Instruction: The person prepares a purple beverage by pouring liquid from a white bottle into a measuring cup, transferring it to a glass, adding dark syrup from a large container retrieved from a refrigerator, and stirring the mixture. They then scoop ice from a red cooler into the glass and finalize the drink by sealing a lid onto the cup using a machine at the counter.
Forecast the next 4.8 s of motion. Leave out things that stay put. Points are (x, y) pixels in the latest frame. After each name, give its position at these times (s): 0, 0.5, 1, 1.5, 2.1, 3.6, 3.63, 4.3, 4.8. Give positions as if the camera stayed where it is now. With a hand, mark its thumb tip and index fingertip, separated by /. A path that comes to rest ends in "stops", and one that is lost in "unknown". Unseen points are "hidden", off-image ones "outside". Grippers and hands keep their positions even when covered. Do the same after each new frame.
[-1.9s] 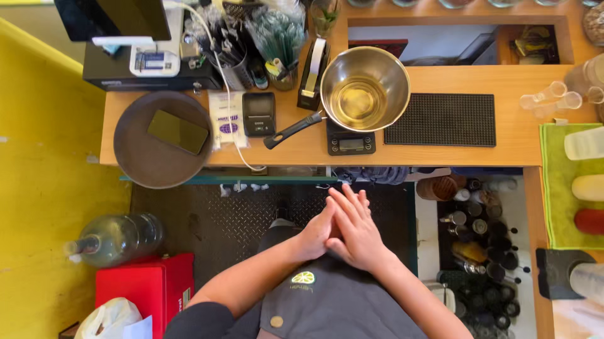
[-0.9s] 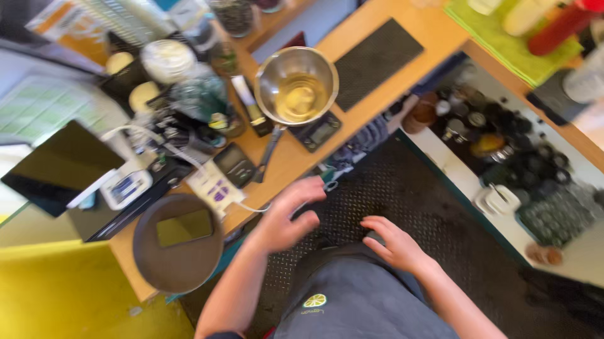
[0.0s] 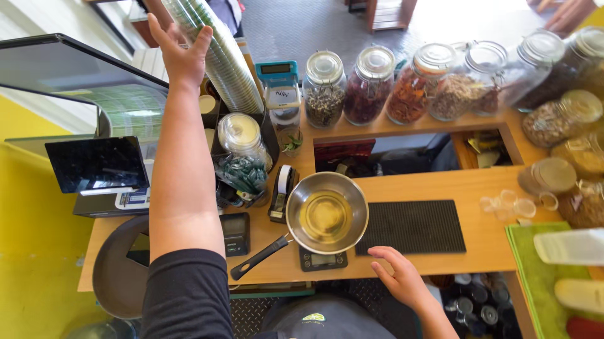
clear plastic drinking cup: hidden (183, 55) (338, 279) (414, 212) stops
translucent white plastic bottle: (571, 247) (571, 247) (571, 247) (571, 247) (571, 247) outside outside outside outside
small clear measuring cup: (498, 201) (498, 201) (498, 201) (498, 201) (498, 201) (443, 227) (444, 227) (444, 235) (440, 237)
left hand: (208, 31)/(152, 15) (238, 86)/(157, 37) (328, 286)/(349, 261) (391, 291)/(398, 279) (462, 282)/(462, 269) (462, 239)/(467, 226) (464, 238)/(469, 226) (462, 245)/(465, 232) (462, 247)/(465, 231)
right hand: (373, 265)/(371, 252) (382, 251)/(379, 236) (337, 297)/(369, 269) (415, 231)/(444, 188) (479, 218)/(487, 196) outside outside outside/(589, 196) outside/(585, 195)

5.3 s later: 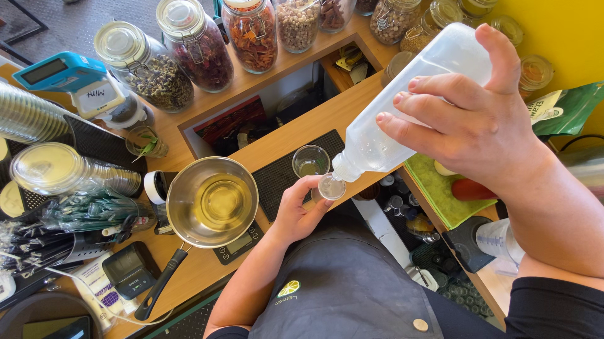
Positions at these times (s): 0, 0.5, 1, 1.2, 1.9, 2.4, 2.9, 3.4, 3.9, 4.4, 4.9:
translucent white plastic bottle: (413, 104) (408, 110) (438, 116) (439, 114) (440, 109) (447, 103) stops
small clear measuring cup: (329, 187) (327, 192) (305, 173) (304, 169) (309, 154) (308, 164) (306, 163) (304, 163) (307, 161) (306, 167) (307, 167)
left hand: (332, 199)/(331, 182) (332, 197)/(330, 181) (299, 176)/(299, 163) (299, 169)/(302, 157) (302, 148)/(308, 137) (304, 159)/(308, 151) (301, 158)/(302, 149) (304, 159)/(300, 150) (304, 157)/(301, 145) (307, 163)/(304, 154) (310, 164)/(304, 154)
right hand: (409, 108)/(388, 119) (404, 117)/(387, 118) (420, 126)/(446, 108) (421, 123)/(448, 109) (419, 124)/(443, 112) (408, 155)/(437, 136) (316, 173)/(312, 139) stops

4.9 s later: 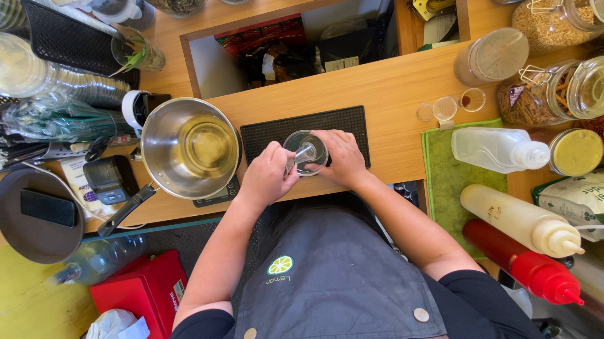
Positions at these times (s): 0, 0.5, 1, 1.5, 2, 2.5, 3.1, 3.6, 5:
clear plastic drinking cup: (306, 153) (309, 153) (309, 153) (309, 153) (313, 151) (324, 158) stops
small clear measuring cup: (302, 153) (304, 154) (302, 154) (303, 155) (303, 154) (301, 164) (293, 171) (349, 218) (418, 134)
small clear measuring cup: (438, 109) (438, 109) (438, 109) (438, 109) (438, 109) (438, 109) (438, 109) (438, 109) (383, 210)
left hand: (296, 168)/(292, 157) (295, 168)/(290, 159) (294, 170)/(288, 159) (298, 169)/(292, 157) (297, 166)/(291, 155) (295, 170)/(294, 162) (300, 164)/(290, 156) (323, 202)/(336, 196) (326, 239)/(330, 205)
right hand: (307, 168)/(313, 132) (307, 167)/(316, 131) (307, 167)/(315, 132) (307, 167)/(315, 132) (307, 164)/(316, 133) (315, 186)/(337, 158) (312, 202)/(326, 176) (335, 218)/(338, 198) (371, 233)/(374, 217)

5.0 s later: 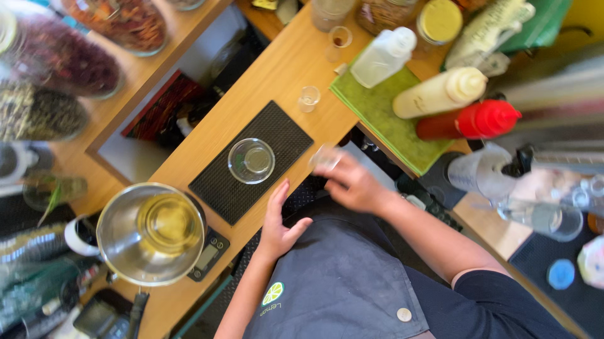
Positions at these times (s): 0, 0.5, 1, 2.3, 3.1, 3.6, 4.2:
small clear measuring cup: (325, 159) (317, 207) (389, 175) (331, 231) (255, 206) (273, 167) (280, 169)
squeeze bottle of pale yellow juice: hidden hidden outside hidden (345, 102) (337, 113) (348, 88)
left hand: (306, 220)/(288, 190) (330, 211)/(332, 202) (403, 181)/(402, 171) (342, 236)/(340, 227) (267, 212)/(256, 200) (276, 178)/(263, 166) (282, 176)/(272, 165)
right hand: (333, 185)/(321, 170) (404, 226)/(399, 213) outside outside (329, 122)/(343, 82) (339, 136)/(292, 116) (331, 112)/(287, 117)

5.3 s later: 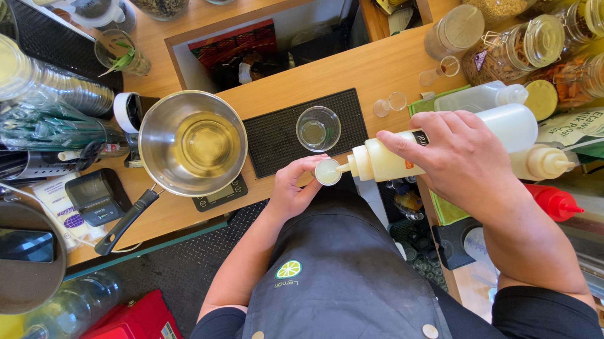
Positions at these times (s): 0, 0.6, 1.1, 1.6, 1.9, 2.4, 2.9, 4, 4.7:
small clear measuring cup: (326, 172) (324, 173) (311, 153) (308, 135) (311, 142) (320, 160) (315, 150) (408, 159) (424, 115)
squeeze bottle of pale yellow juice: (442, 144) (429, 150) (395, 153) (390, 154) (377, 158) (405, 156) (367, 162) (528, 337) outside
left hand: (325, 177)/(324, 168) (325, 177)/(325, 166) (305, 165)/(302, 152) (301, 144)/(308, 131) (305, 156)/(304, 140) (314, 167)/(311, 153) (306, 161)/(307, 146) (406, 170)/(415, 167) (415, 170)/(420, 161)
right hand: (420, 151)/(380, 134) (419, 163)/(378, 136) (390, 177)/(394, 128) (384, 177)/(390, 131) (382, 178)/(377, 134) (392, 175)/(367, 133) (369, 188)/(370, 142) outside/(536, 312) outside

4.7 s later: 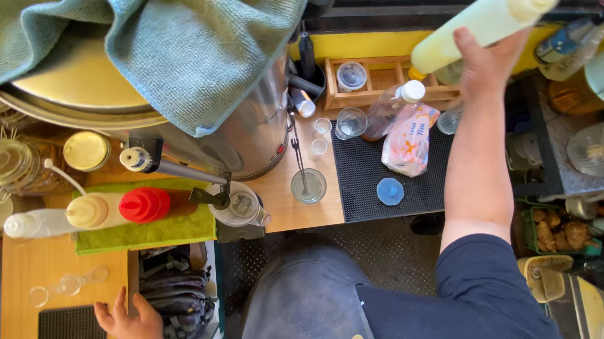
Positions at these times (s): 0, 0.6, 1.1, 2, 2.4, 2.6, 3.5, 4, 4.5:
squeeze bottle of pale yellow juice: (477, 33) (424, 63) hidden hidden hidden hidden hidden hidden hidden
left hand: (136, 294)/(123, 290) (145, 310)/(133, 307) outside outside outside outside outside outside outside
right hand: (458, 39)/(508, 3) (415, 65)/(440, 36) outside outside outside outside outside outside outside

